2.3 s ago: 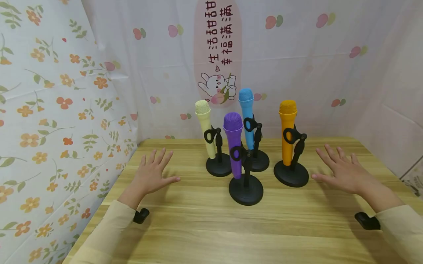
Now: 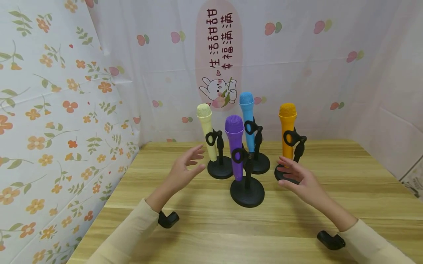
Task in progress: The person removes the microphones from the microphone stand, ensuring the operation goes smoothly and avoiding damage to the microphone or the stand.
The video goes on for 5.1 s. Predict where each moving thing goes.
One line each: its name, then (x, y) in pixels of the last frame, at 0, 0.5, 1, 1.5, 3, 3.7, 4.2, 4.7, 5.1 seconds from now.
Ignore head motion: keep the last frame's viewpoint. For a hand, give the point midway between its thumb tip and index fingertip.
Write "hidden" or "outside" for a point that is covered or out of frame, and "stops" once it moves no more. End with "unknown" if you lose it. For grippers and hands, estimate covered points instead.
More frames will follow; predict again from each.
left hand: (208, 154) (215, 149) (223, 142) (230, 137) (240, 136) stops
right hand: (282, 170) (268, 168) (259, 163) (252, 162) (251, 164) stops

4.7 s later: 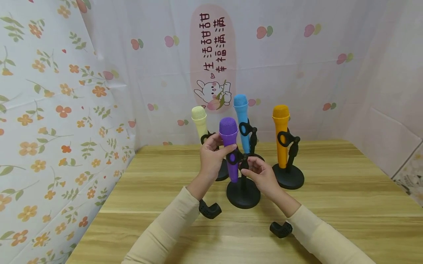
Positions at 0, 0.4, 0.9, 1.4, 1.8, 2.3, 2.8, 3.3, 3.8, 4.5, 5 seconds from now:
left hand: (234, 139) (233, 139) (233, 138) (233, 137) (232, 137) (233, 136) (232, 136) (232, 134) (230, 132) (228, 130) (226, 131)

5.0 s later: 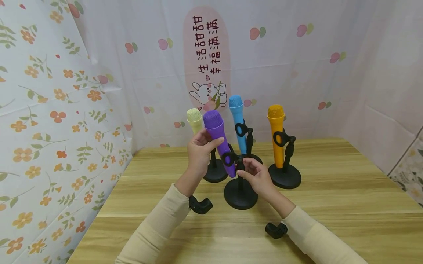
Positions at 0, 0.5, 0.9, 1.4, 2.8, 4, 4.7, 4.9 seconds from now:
purple microphone: (222, 144) (221, 143) (220, 143) (219, 143) (214, 142) (206, 152) (198, 164) (195, 169)
left hand: (221, 132) (219, 131) (218, 131) (217, 131) (211, 131) (201, 134) (195, 145) (193, 149)

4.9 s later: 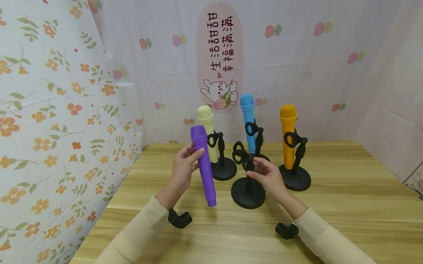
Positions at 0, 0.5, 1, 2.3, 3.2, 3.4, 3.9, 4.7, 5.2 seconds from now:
purple microphone: (205, 166) (197, 174) (191, 182) (162, 198) (135, 212) (132, 214) (124, 219) (124, 223) (127, 225)
black microphone stand: (249, 181) (248, 182) (248, 181) (218, 176) (193, 170) (189, 167) (183, 162) stops
left hand: (203, 146) (196, 154) (189, 161) (163, 175) (141, 188) (139, 190) (134, 195) (136, 201) (137, 203)
right hand: (252, 167) (251, 166) (251, 166) (218, 158) (190, 152) (186, 150) (179, 146) stops

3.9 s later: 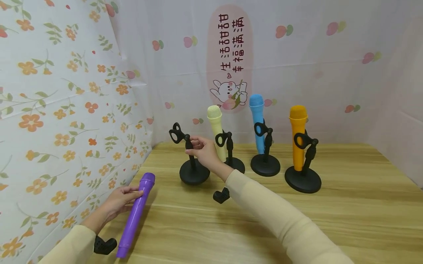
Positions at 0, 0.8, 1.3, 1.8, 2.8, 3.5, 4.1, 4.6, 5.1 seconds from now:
left hand: (144, 192) (146, 197) (147, 199) (150, 200) (148, 198) (148, 198) (145, 193) (143, 183) (151, 172)
right hand: (188, 145) (188, 144) (188, 146) (190, 146) (189, 146) (188, 146) (190, 146) (194, 152) (202, 157)

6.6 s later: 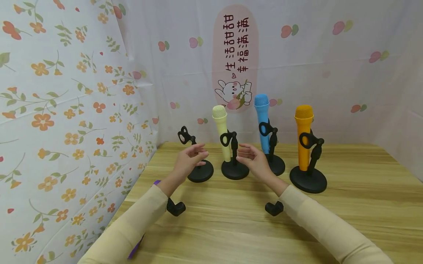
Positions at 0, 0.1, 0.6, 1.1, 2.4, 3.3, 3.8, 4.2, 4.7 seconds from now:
black microphone stand: (235, 157) (235, 157) (235, 157) (235, 157) (235, 157) (235, 157) (237, 158) (237, 160) (242, 165)
left hand: (208, 149) (211, 146) (218, 136) (219, 130) (225, 124) (226, 123) (227, 124) (226, 125) (230, 129)
right hand: (241, 151) (243, 150) (243, 147) (241, 143) (236, 141) (236, 141) (238, 142) (239, 143) (242, 149)

